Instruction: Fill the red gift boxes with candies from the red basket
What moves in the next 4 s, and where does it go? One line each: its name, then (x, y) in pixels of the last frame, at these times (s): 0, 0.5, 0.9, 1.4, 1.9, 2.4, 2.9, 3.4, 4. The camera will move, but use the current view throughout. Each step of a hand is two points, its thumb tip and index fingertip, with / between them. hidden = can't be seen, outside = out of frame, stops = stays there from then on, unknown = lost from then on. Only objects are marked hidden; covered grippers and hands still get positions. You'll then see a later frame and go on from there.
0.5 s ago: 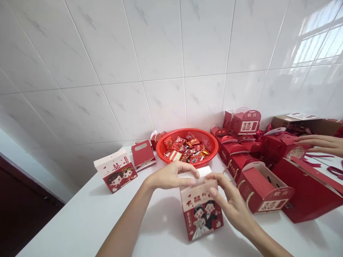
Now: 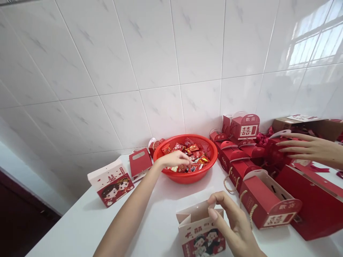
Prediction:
gift box with bride and groom in white dress and suit: (202, 233) (201, 229) (200, 230) (201, 231) (200, 229) (200, 231) (200, 230) (201, 230) (209, 206)
handful of red-wrapped candies: hidden hidden hidden hidden hidden hidden hidden (187, 155) (201, 165)
left hand: (190, 168)/(192, 170) (186, 173)/(190, 156) (186, 175)/(189, 166) (185, 157)/(188, 150) (184, 152)/(183, 151) (179, 155)/(181, 149) (189, 164)/(187, 158) (187, 156)/(191, 151) (199, 167)/(202, 157)
right hand: (213, 207)/(209, 208) (212, 208)/(209, 210) (213, 208)/(209, 208) (213, 208)/(210, 209) (213, 207)/(209, 208) (214, 207)/(209, 209) (213, 208)/(209, 209) (213, 207)/(210, 206) (220, 191)/(217, 180)

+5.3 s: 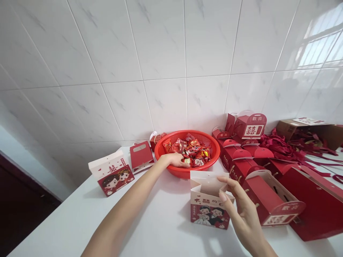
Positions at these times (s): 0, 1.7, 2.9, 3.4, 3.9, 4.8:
handful of red-wrapped candies: hidden hidden hidden hidden (184, 162) (186, 146)
left hand: (189, 168)/(182, 166) (177, 170)/(183, 162) (184, 156)/(188, 149) (180, 168)/(184, 169) (178, 170)/(182, 171) (189, 140)/(189, 141)

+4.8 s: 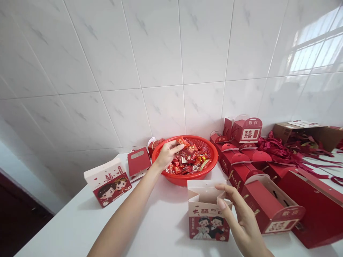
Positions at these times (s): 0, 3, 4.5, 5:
gift box with bride and groom in white dress and suit: (209, 214) (316, 250) stops
gift box with two large cartoon faces: (108, 183) (169, 220) hidden hidden
left hand: (187, 145)/(188, 146) (168, 178)/(174, 183) (183, 181)/(190, 171) (185, 176)/(185, 176)
right hand: (221, 197)/(216, 187) (232, 241)/(228, 218) unknown

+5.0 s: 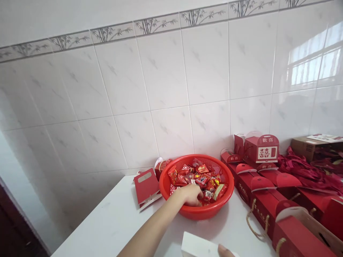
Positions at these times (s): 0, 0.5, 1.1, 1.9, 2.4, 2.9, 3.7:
left hand: (199, 207)/(199, 207) (201, 189)/(208, 177) (204, 207)/(213, 193) (199, 191)/(201, 189) (200, 188)/(203, 186) (202, 207)/(212, 199) (200, 208)/(210, 206)

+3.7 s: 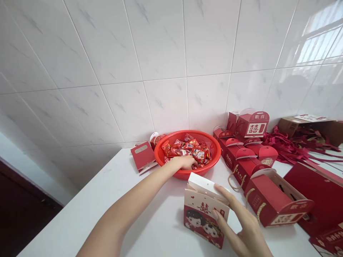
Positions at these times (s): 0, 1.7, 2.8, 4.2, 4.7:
gift box with two large cartoon faces: (206, 211) (206, 213) (206, 216) (204, 204) (204, 205)
left hand: (190, 172)/(198, 171) (199, 147)/(196, 160) (199, 166)/(194, 161) unknown

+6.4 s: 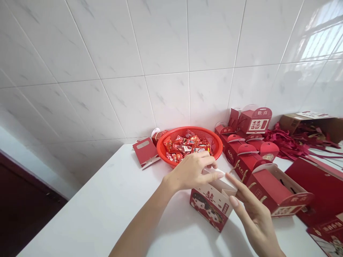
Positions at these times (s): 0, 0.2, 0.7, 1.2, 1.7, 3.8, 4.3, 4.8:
gift box with two large cartoon faces: (211, 203) (212, 202) (212, 198) (212, 200) (212, 199) (329, 237) stops
red-wrapped candy: hidden hidden hidden (187, 144) (201, 149) hidden hidden hidden
left hand: (225, 175)/(215, 174) (209, 158)/(204, 162) (186, 167)/(191, 160) (193, 142)/(186, 150) (201, 152)/(203, 146) (174, 152)/(174, 153) (152, 160)/(148, 153) (137, 140)/(136, 130)

